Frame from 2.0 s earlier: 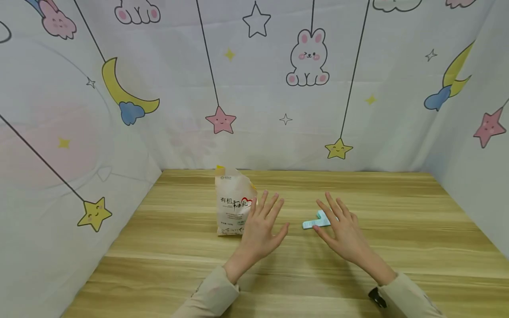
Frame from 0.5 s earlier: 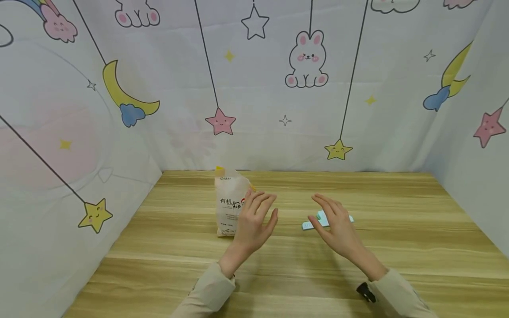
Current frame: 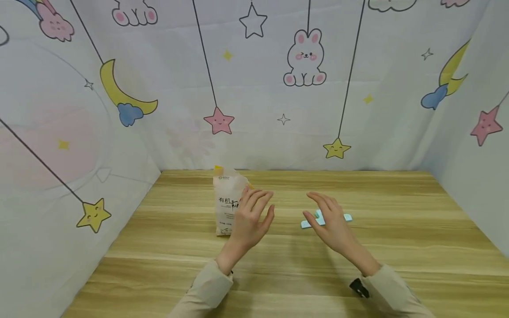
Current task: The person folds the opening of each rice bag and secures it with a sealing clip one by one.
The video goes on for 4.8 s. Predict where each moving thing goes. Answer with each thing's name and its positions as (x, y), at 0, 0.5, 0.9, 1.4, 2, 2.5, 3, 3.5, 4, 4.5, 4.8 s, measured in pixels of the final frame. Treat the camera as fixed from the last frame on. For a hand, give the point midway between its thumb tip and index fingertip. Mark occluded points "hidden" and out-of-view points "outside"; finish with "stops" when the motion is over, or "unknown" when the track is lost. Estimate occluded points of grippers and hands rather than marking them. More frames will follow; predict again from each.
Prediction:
left hand: (269, 198) (266, 195) (264, 191) (256, 187) (250, 183) (244, 176) (243, 174) (238, 172) stops
right hand: (300, 203) (294, 200) (291, 198) (285, 197) (277, 200) (271, 201) (266, 201) (261, 198) (258, 195) (256, 193) (253, 194)

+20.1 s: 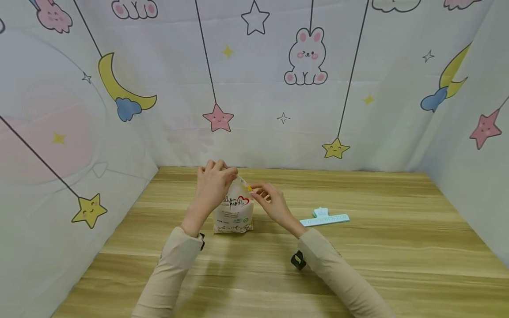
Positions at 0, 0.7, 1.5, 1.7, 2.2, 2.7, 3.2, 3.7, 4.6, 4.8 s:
right hand: (247, 190) (252, 193) (257, 196) (258, 197) (264, 197) (268, 200) (274, 203) (279, 205) (291, 207) (293, 207)

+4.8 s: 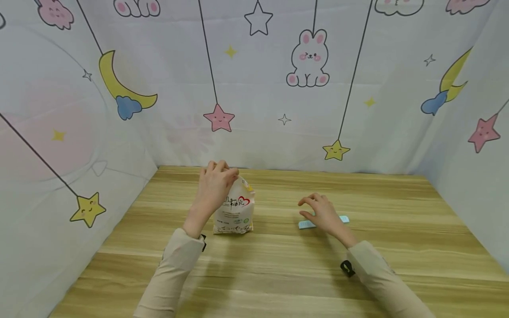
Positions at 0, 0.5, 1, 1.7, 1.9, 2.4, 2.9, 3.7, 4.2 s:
right hand: (294, 208) (300, 208) (308, 211) (310, 213) stops

